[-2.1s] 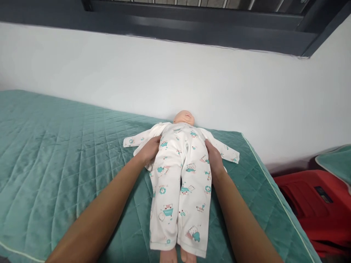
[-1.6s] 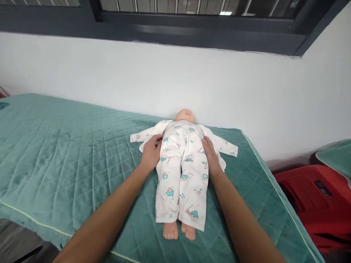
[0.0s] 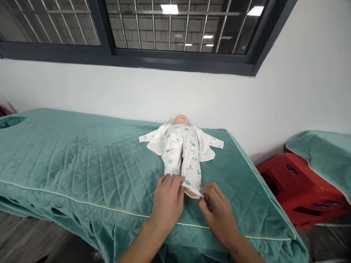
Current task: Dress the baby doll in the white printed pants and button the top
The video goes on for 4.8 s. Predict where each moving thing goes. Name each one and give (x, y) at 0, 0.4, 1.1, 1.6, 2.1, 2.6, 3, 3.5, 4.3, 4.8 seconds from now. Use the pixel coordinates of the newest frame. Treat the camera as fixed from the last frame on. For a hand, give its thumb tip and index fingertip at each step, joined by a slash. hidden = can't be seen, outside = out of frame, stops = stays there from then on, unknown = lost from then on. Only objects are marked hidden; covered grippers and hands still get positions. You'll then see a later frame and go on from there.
white printed baby pants: (183, 155) (182, 161) (184, 156) (182, 160) (181, 165) (184, 161) (183, 162) (182, 163) (183, 163) (183, 166)
left hand: (180, 185)/(186, 183) (166, 196)/(173, 188) (173, 187)/(175, 191) (157, 195)/(160, 194) (170, 162)/(174, 159) (175, 160)/(174, 160) (174, 158)/(173, 158) (166, 159)/(170, 159) (171, 163)/(176, 164) (153, 146)/(147, 144)
right hand: (204, 196)/(200, 197) (201, 201)/(197, 190) (180, 185)/(180, 187) (190, 182)/(186, 182) (197, 161)/(192, 162) (196, 162)/(188, 158) (200, 165)/(194, 167) (201, 164)/(197, 168) (199, 162)/(197, 168) (210, 152)/(213, 153)

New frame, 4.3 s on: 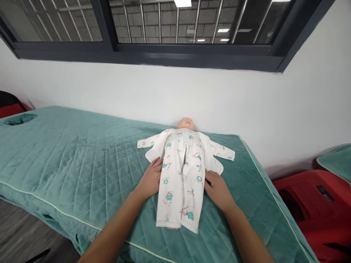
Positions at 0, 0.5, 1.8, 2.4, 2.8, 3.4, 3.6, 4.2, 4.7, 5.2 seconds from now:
white printed baby top: (185, 137) (185, 141) (184, 154) (184, 156) stops
left hand: (169, 176)/(174, 177) (151, 152)/(145, 149) (173, 128)/(175, 129) (180, 126)/(182, 128) (183, 127)/(185, 129) (183, 130)/(185, 130) (185, 129)/(186, 131) (182, 133)/(185, 131) (184, 132)/(186, 134) (182, 129)/(184, 130)
right hand: (201, 177)/(199, 184) (217, 164)/(220, 165) (197, 134)/(196, 138) (191, 132)/(190, 135) (189, 127)/(187, 129) (187, 130)/(185, 130) (186, 132)/(185, 131) (186, 134)/(186, 132) (190, 133)/(186, 134) (189, 133)/(185, 132)

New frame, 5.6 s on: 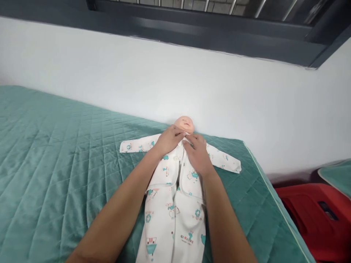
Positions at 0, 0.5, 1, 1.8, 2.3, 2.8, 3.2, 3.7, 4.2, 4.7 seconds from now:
left hand: (184, 133)/(188, 136) (178, 144)/(181, 146) (182, 145)/(184, 147) (179, 147)/(179, 147) (179, 146)/(181, 147) (179, 146)/(180, 146) (181, 146)/(183, 145) (177, 150)/(182, 145) (175, 149)/(180, 143) (177, 154)/(178, 157)
right hand: (185, 141)/(182, 136) (182, 152)/(186, 151) (185, 149)/(185, 152) (181, 152)/(184, 152) (188, 145)/(187, 149) (180, 148)/(181, 148) (179, 153)/(182, 147) (179, 154)/(180, 146) (178, 154)/(179, 146) (182, 164)/(187, 165)

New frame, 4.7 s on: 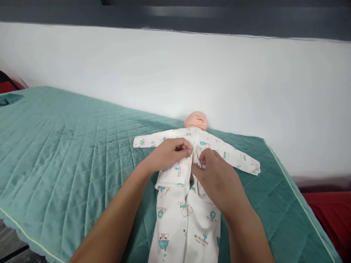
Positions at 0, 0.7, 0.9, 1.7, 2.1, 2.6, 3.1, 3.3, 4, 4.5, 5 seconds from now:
left hand: (191, 152)/(192, 155) (194, 163)/(191, 164) (193, 161)/(192, 163) (194, 161)/(191, 162) (191, 162)/(189, 164) (184, 167)/(185, 162) (184, 178)/(183, 181) (172, 212)/(177, 213) outside outside outside
right hand: (196, 162)/(202, 164) (196, 155)/(200, 169) (195, 155)/(199, 168) (194, 154)/(194, 164) (196, 152)/(195, 160) (199, 148)/(200, 156) (188, 158)/(186, 145) (185, 197)/(182, 172) outside outside outside

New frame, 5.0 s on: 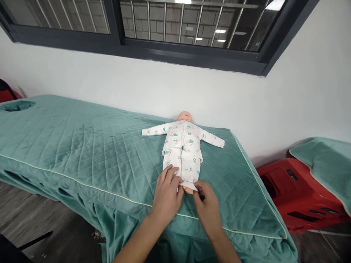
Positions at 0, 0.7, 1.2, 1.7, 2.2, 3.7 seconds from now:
white printed baby pants: (182, 167) (182, 174) stops
left hand: (179, 183)/(183, 183) (170, 163)/(174, 154) (176, 158)/(182, 153) (165, 153)/(168, 152) (161, 146)/(162, 147) (149, 129)/(148, 127)
right hand: (195, 188)/(192, 187) (201, 178)/(200, 171) (182, 163)/(180, 150) (200, 160)/(197, 156) (202, 164)/(199, 166) (210, 145)/(210, 141)

